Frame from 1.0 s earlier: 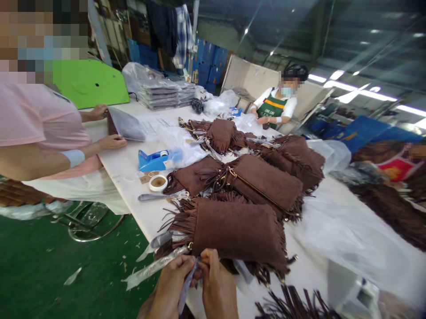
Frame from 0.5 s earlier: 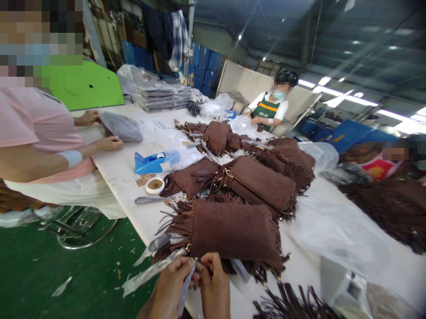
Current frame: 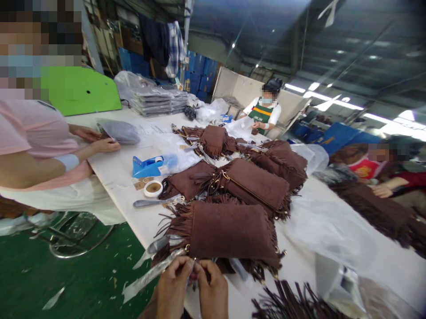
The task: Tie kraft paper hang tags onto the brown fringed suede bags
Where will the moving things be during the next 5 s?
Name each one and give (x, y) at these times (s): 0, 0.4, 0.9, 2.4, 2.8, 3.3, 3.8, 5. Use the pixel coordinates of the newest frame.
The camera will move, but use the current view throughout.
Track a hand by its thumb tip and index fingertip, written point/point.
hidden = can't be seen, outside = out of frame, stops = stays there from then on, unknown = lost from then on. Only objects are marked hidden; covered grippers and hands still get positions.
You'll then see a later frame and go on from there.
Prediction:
left hand: (192, 261)/(192, 266) (192, 263)/(191, 267) (193, 263)/(192, 268) (198, 270)/(197, 275) (200, 268)/(197, 273) (193, 271)/(194, 268) (199, 271)/(198, 272) (196, 264)/(194, 266)
right hand: (198, 265)/(194, 271) (196, 264)/(194, 275) (197, 263)/(193, 271) (199, 269)/(196, 275) (199, 266)/(199, 275) (198, 268)/(195, 276) (198, 270)/(197, 277) (240, 266)/(241, 246)

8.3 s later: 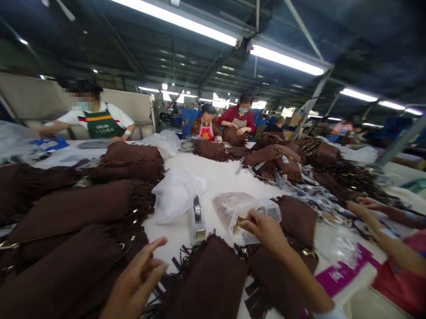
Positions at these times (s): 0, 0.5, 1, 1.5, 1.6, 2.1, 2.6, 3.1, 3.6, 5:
kraft paper hang tag: (241, 223) (189, 256) outside outside outside hidden hidden hidden hidden outside
left hand: (178, 261)/(172, 235) (153, 310)/outside outside unknown
right hand: (244, 223)/(249, 226) (194, 255)/(198, 258) outside outside outside unknown

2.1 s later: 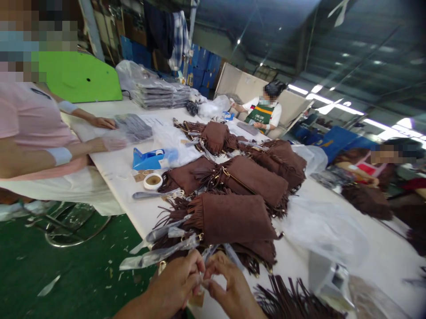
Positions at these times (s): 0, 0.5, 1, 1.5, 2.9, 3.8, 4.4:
kraft paper hang tag: (197, 298) (203, 269) (204, 260) (203, 259) (208, 257) (205, 257) hidden
left hand: (198, 275)/(202, 273) (199, 242)/(201, 240) (198, 250)/(201, 241) (198, 251)/(204, 238) (195, 228)/(191, 218) (197, 245)/(204, 245) (198, 267)/(207, 240)
right hand: (209, 282)/(208, 283) (215, 245)/(217, 251) (218, 240)/(216, 243) (215, 241)/(212, 243) (207, 232)/(203, 237) (210, 262)/(209, 266) (202, 273)/(199, 271)

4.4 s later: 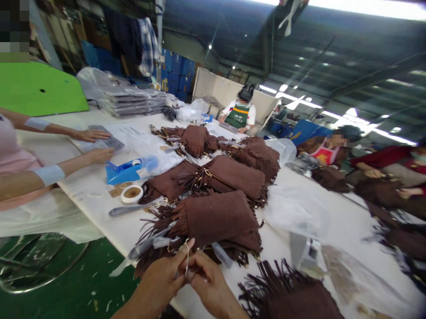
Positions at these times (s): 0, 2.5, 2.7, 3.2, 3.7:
brown fringed suede bag: (216, 217) (216, 217) (223, 218) (213, 214) (202, 224)
left hand: (184, 271)/(192, 242) (199, 235)/(200, 224) (192, 236)/(193, 224) (183, 244)/(188, 239) (163, 214)/(173, 212)
right hand: (187, 275)/(184, 273) (270, 276)/(267, 263) (231, 239)/(222, 225) (226, 229)/(220, 219) (212, 241)/(206, 228)

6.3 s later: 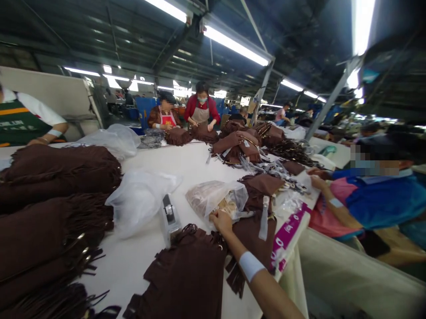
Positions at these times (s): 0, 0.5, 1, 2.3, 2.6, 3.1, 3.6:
kraft paper hang tag: hidden (217, 228) (179, 286) hidden hidden hidden hidden
right hand: (213, 216)/(215, 218) (223, 230)/(223, 235) (190, 277)/(195, 282) unknown

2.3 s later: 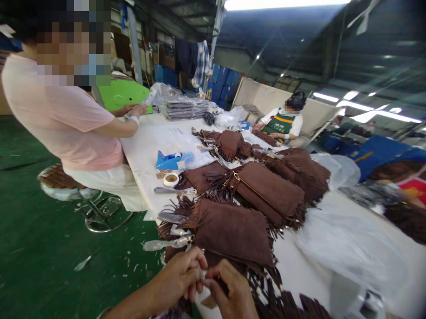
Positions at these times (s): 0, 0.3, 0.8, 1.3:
left hand: (198, 266)/(203, 265) (184, 243)/(187, 243) (181, 242)/(186, 245) (181, 245)/(188, 245)
right hand: (211, 278)/(210, 284) (212, 251)/(210, 258) (202, 238)/(201, 244) (200, 237)/(199, 242)

